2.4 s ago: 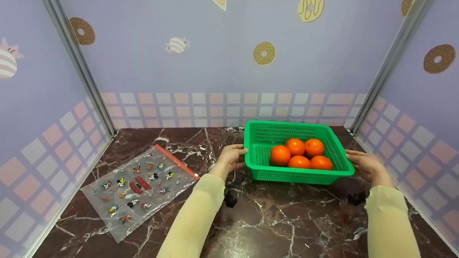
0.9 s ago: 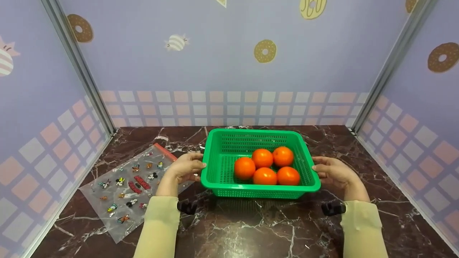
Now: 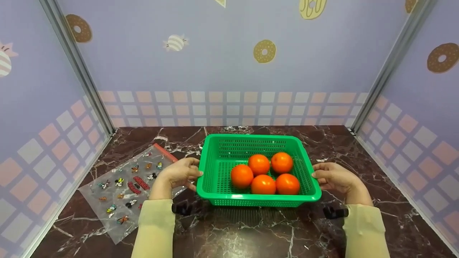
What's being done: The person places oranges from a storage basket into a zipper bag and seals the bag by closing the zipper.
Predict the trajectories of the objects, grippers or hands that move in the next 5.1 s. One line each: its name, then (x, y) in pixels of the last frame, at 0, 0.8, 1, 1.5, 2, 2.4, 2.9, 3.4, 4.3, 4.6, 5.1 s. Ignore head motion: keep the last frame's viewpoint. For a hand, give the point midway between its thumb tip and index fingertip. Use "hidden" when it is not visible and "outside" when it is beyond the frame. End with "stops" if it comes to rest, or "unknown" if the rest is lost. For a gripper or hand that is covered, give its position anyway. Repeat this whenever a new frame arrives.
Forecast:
left hand: (202, 166) (202, 166) (202, 166) (200, 163) (176, 157) (178, 164) (176, 168) (178, 170) (180, 172) (180, 173) (178, 168)

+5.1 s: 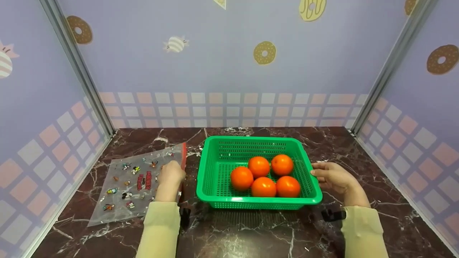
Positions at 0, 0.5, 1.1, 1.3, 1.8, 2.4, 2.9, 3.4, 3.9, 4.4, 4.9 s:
clear cartoon-print zipper bag: (143, 184) (152, 178) (159, 175) (163, 174) (170, 175) (170, 175) (171, 175) (171, 175) (171, 176) (174, 175) (175, 174)
left hand: (178, 169) (180, 164) (184, 155) (187, 154) (192, 153) (193, 153) (194, 154) (193, 154) (195, 154) (195, 154) (196, 159)
right hand: (305, 167) (305, 166) (305, 166) (305, 166) (305, 164) (299, 148) (253, 149) (215, 152) (196, 152) (200, 157) (199, 158)

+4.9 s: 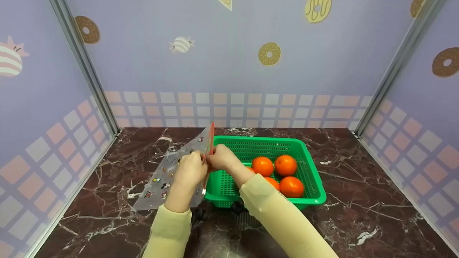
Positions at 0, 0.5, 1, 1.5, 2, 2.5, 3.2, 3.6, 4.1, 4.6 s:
clear cartoon-print zipper bag: (180, 173) (183, 158) (179, 158) (188, 158) (192, 161) stops
left hand: (201, 158) (169, 144) (143, 145) (172, 138) (180, 138) (183, 138) stops
right hand: (204, 158) (212, 154) (225, 150) (223, 150) (223, 152) (223, 152) (224, 151) (230, 153) (238, 155) (246, 159)

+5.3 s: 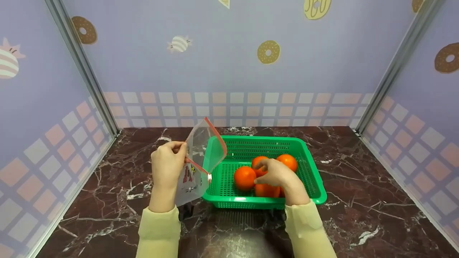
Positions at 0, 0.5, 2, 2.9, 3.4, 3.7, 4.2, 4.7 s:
orange: (267, 188) (267, 188) (267, 186) (265, 180) (263, 175) (261, 172) (258, 167) (255, 161)
right hand: (252, 172) (254, 180) (259, 180) (258, 172) (257, 166) (254, 164) (253, 157) (251, 152)

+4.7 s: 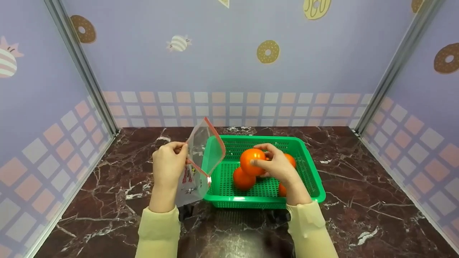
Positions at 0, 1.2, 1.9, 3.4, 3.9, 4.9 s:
clear cartoon-print zipper bag: (194, 165) (194, 165) (193, 165) (192, 168) (192, 167) (184, 163)
orange: (253, 162) (238, 145) (217, 142) (199, 158) (199, 157) (182, 169)
left hand: (185, 142) (185, 142) (185, 142) (184, 143) (183, 143) (165, 135)
right hand: (250, 152) (235, 134) (213, 132) (199, 145) (217, 139) (212, 142)

